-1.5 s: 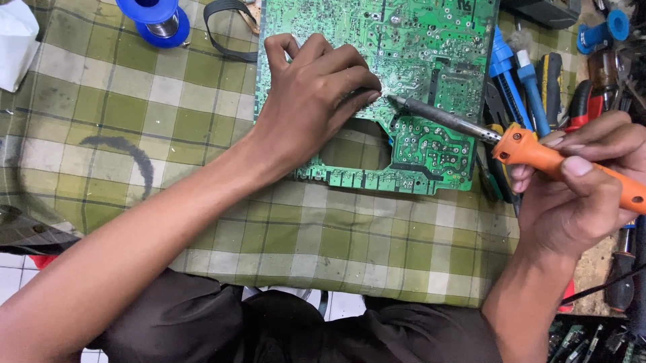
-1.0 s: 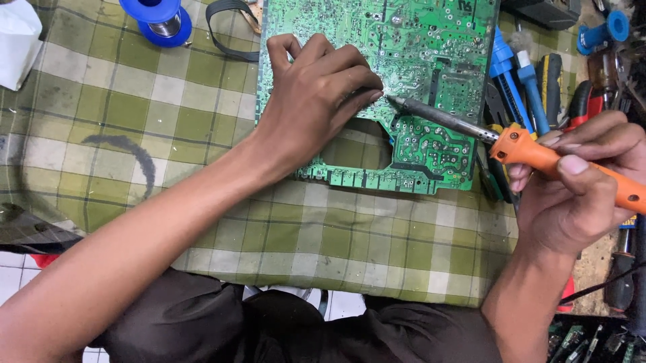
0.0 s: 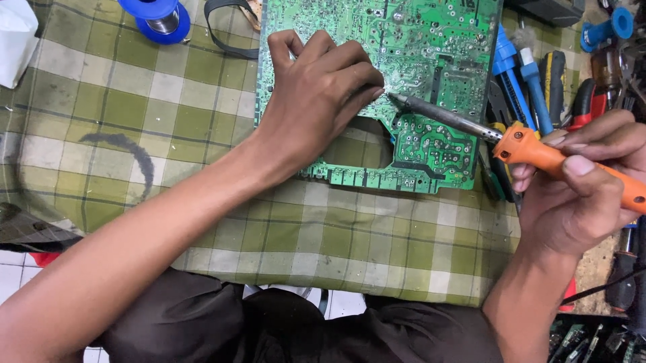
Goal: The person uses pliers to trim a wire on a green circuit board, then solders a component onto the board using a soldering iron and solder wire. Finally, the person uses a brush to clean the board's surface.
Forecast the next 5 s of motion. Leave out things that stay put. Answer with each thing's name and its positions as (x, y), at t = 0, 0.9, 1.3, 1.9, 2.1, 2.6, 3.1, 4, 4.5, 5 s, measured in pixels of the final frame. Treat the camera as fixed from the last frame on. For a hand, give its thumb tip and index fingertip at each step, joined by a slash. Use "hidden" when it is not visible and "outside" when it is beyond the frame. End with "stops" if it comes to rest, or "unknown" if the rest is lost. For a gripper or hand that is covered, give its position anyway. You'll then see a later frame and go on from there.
left hand: (385, 90)/(380, 82) (386, 88)/(378, 83) (385, 89)/(378, 84) (384, 90)/(378, 84) (384, 90)/(378, 83) (384, 89)/(379, 82) (382, 88)/(378, 84) (379, 83)/(375, 86) stops
right hand: (574, 161)/(581, 162) (583, 165)/(583, 166) (582, 165)/(584, 167) (583, 166)/(581, 169) (578, 167)/(578, 166) (575, 167)/(578, 169) (578, 167)/(577, 169) (578, 168)/(574, 169) (574, 174)/(560, 169) (573, 170)/(565, 168)

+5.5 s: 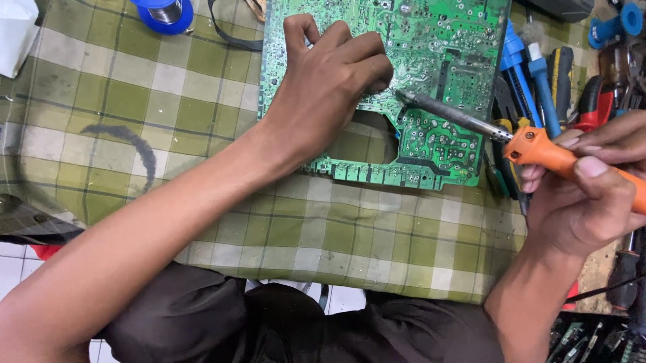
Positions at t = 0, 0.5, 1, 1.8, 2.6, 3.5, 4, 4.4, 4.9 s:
orange soldering iron: (529, 147) (525, 148) (521, 150) (523, 151) (530, 151) (535, 150) (537, 150) (546, 147) (567, 150)
left hand: (383, 70)/(377, 82) (381, 67)/(375, 83) (379, 66)/(375, 83) (378, 65)/(374, 83) (379, 69)/(374, 85) (376, 65)/(373, 84) (377, 67)/(373, 83) (375, 65)/(377, 78) (387, 85)/(382, 74)
right hand: (587, 167)/(577, 164) (582, 168)/(563, 162) (576, 173)/(553, 163) (579, 173)/(571, 160) (585, 174)/(572, 160) (592, 175)/(585, 167) (596, 175)/(591, 169) (606, 174)/(601, 170) (622, 171)/(624, 174)

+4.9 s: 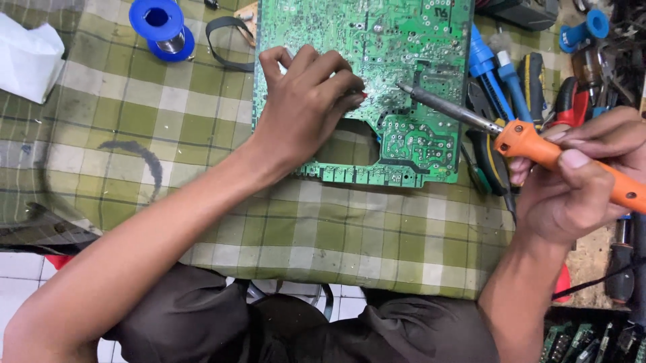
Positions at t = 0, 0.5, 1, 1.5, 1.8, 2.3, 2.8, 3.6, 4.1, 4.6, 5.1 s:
orange soldering iron: (519, 140) (526, 133) outside outside outside outside stops
thin metal tweezers: hidden hidden hidden hidden hidden hidden hidden hidden hidden (425, 124) (445, 116)
left hand: (363, 95)/(357, 85) (363, 100)/(355, 92) (363, 124)/(364, 95) (361, 122)/(361, 98) (360, 123)/(359, 96) (331, 95)/(340, 67) (331, 86)/(330, 51) (335, 90)/(334, 64) (335, 107)/(331, 78) (345, 125)/(342, 85) (342, 122)/(336, 81)
right hand: (570, 156)/(576, 160) (585, 152)/(593, 155) outside outside outside (413, 80)/(416, 61) (376, 98)/(373, 92) (465, 151)/(466, 147) (507, 71)/(505, 69) (426, 132)/(439, 122) (413, 118)/(444, 120)

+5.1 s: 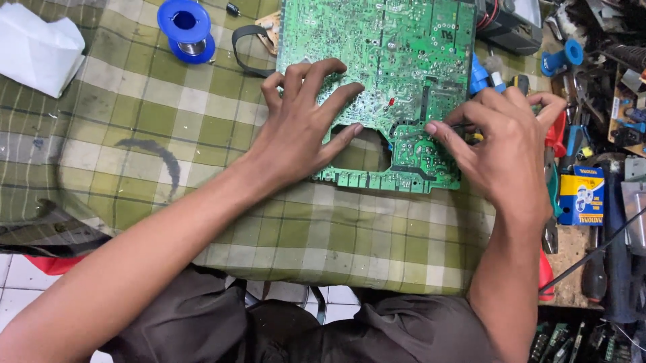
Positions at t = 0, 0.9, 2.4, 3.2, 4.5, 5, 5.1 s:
blue-handled brush: (499, 86) (499, 86) (499, 86) (499, 86) (499, 86) (532, 87) (586, 52)
thin metal tweezers: (454, 126) (457, 127) (459, 122) (428, 129) hidden hidden hidden
left hand: (359, 128)/(356, 89) (359, 129)/(356, 88) (361, 129)/(358, 86) (358, 129)/(356, 86) (379, 125)/(405, 99) (369, 118)/(398, 100) (370, 118)/(396, 99)
right hand: (425, 127)/(452, 130) (425, 133)/(449, 128) (429, 124)/(456, 123) (427, 129)/(450, 126) (513, 108)/(511, 105) (531, 101)/(550, 89) (564, 84)/(597, 68)

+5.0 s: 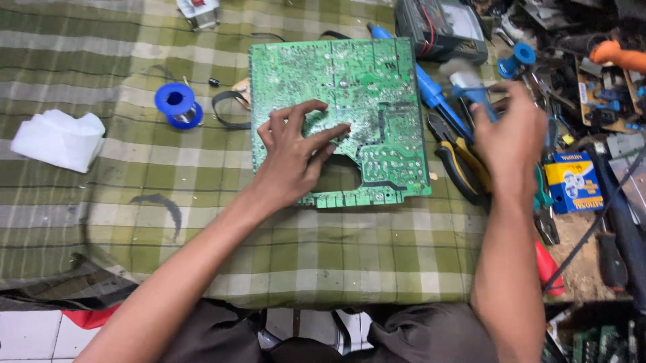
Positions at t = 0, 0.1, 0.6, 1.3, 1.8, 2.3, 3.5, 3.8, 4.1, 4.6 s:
blue-handled brush: (473, 94) (496, 59) (421, 73) (405, 118) (404, 127) (409, 112) (373, 60) (401, 92) (403, 102) (410, 116)
left hand: (330, 147)/(349, 128) (330, 147)/(347, 128) (315, 144)/(320, 121) (317, 148)/(324, 123) (314, 149)/(318, 123) (317, 151)/(318, 122) (317, 152)/(308, 122) (320, 152)/(311, 121) (321, 152)/(325, 121) (305, 153)/(341, 127)
right hand: (476, 106)/(489, 93) (489, 87)/(509, 69) (440, 123)/(418, 76) (408, 119)/(419, 115) (407, 131)/(423, 136) (412, 124)/(428, 129) (367, 74)/(376, 78) (400, 89)/(408, 94) (408, 95)/(421, 100) (414, 112)/(427, 121)

